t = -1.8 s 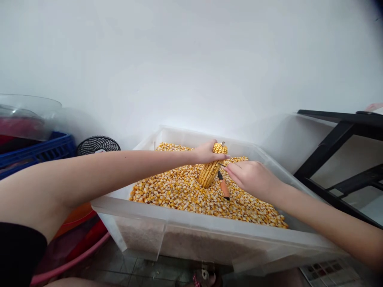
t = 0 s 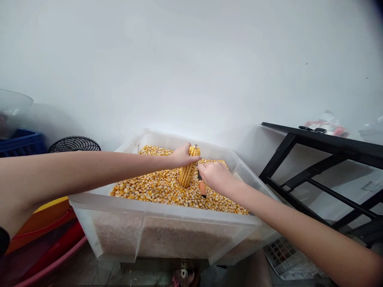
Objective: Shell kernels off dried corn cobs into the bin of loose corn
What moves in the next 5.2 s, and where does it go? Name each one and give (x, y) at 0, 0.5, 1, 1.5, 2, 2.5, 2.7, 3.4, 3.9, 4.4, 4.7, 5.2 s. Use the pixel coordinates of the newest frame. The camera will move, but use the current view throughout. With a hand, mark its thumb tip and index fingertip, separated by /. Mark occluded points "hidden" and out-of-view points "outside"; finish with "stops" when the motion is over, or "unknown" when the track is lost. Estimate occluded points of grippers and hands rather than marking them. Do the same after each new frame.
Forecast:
dried yellow corn cob: (189, 166) (190, 166) (190, 167) (191, 168) (194, 170) (195, 170) (194, 170) (195, 171) (194, 169) (189, 167) stops
green-handled metal pick: hidden hidden (201, 170) hidden hidden hidden hidden (214, 175) (209, 173) (210, 166) (205, 168) (203, 169)
left hand: (203, 159)/(192, 152) (204, 160)/(194, 153) (204, 160)/(193, 153) (205, 162)/(195, 154) (210, 171)/(202, 158) (208, 169)/(202, 159) (207, 167)/(201, 157) (208, 170)/(203, 158) (207, 164)/(200, 157) (202, 152)/(194, 153) (199, 149)/(193, 152) (198, 149)/(192, 152)
right hand: (204, 172)/(203, 173) (205, 172)/(206, 174) (205, 176)/(203, 176) (204, 172)/(206, 176) (209, 177)/(212, 180) (209, 174)/(213, 179) (206, 174)/(210, 178) (207, 176)/(210, 179) (205, 173)/(206, 176) (204, 168)/(202, 172) (201, 169)/(197, 171) (199, 170)/(196, 172)

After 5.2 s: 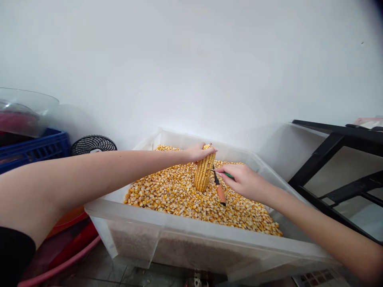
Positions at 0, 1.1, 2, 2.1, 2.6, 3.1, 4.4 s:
left hand: (219, 150)/(210, 152) (218, 150)/(209, 153) (228, 160)/(216, 155) (228, 161)/(217, 155) (225, 155)/(215, 155) (224, 155)/(214, 155) (221, 165)/(212, 156)
right hand: (220, 175)/(215, 176) (222, 179)/(217, 180) (222, 175)/(220, 179) (221, 174)/(220, 177) (223, 176)/(230, 182) (222, 176)/(227, 181) (222, 176)/(231, 180)

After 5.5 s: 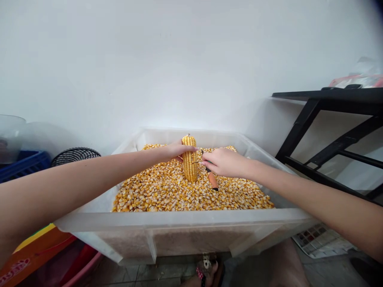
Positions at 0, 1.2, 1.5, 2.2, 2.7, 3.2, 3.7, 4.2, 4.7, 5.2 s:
green-handled metal pick: (203, 162) (214, 159) (209, 164) (204, 164) (204, 164) (205, 164) (206, 164) (208, 164) hidden hidden
left hand: (199, 151)/(197, 150) (205, 153)/(200, 149) (200, 150)/(195, 149) (198, 149)/(193, 150) (197, 150)/(193, 151) (199, 150)/(194, 151) (207, 156)/(200, 148) (200, 150)/(196, 149) (195, 149)/(190, 152) (196, 150)/(191, 153)
right hand: (204, 163)/(210, 165) (207, 163)/(212, 167) (203, 167)/(210, 170) (202, 165)/(208, 168) (201, 166)/(206, 168) (202, 171)/(203, 171) (205, 168)/(211, 171) (204, 168)/(210, 171) (202, 171)/(203, 172) (205, 174)/(202, 174)

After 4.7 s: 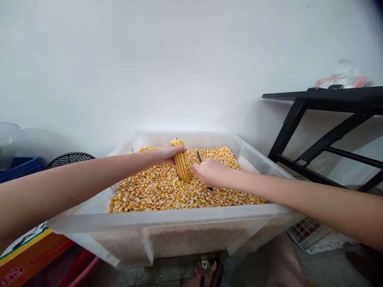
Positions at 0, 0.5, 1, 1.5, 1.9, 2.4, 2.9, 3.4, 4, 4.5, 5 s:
dried yellow corn cob: (181, 161) (181, 161) (183, 161) (184, 160) (182, 160) (181, 161) (181, 161) (181, 161) (181, 161) (190, 160) (183, 161)
green-handled metal pick: hidden hidden hidden (203, 167) (198, 174) (195, 175) hidden hidden hidden hidden hidden
left hand: (189, 151)/(185, 154) (190, 151)/(186, 154) (194, 153)/(190, 152) (194, 152)/(190, 151) (189, 146)/(185, 151) (189, 147)/(185, 153) (189, 147)/(184, 152) (188, 147)/(184, 151) (189, 148)/(184, 150) (203, 152)/(192, 146) (191, 148)/(187, 151)
right hand: (196, 172)/(198, 173) (199, 175)/(197, 175) (194, 171)/(199, 174) (198, 173)/(204, 176) (197, 176)/(202, 178) (199, 178)/(199, 177) (198, 176)/(202, 178) (202, 178)/(200, 180) (199, 179)/(199, 182) (200, 175)/(209, 184) (197, 176)/(206, 183)

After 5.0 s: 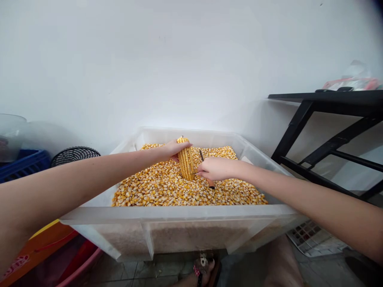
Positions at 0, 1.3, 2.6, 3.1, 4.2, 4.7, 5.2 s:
left hand: (194, 146)/(190, 149) (190, 146)/(186, 150) (206, 150)/(195, 145) (195, 147)/(191, 149) (193, 146)/(189, 149) (190, 146)/(185, 151) (188, 147)/(183, 152)
right hand: (200, 174)/(208, 182) (200, 175)/(203, 180) (203, 178)/(208, 183) (200, 175)/(205, 180) (201, 178)/(207, 182) (200, 177)/(204, 182) (205, 183)/(205, 183)

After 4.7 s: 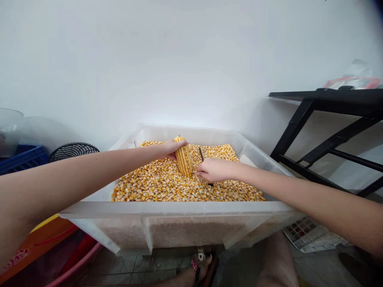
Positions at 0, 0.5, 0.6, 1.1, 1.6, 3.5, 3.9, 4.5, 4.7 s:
dried yellow corn cob: (183, 157) (182, 158) (182, 158) (183, 158) (184, 157) (234, 160) (227, 157) (200, 147) (186, 149)
left hand: (189, 144)/(185, 149) (187, 144)/(182, 149) (187, 144)/(182, 149) (187, 145)/(182, 150) (193, 145)/(187, 147) (254, 162)/(249, 128) (246, 149)/(232, 138) (210, 142)/(204, 133) (197, 139)/(188, 136)

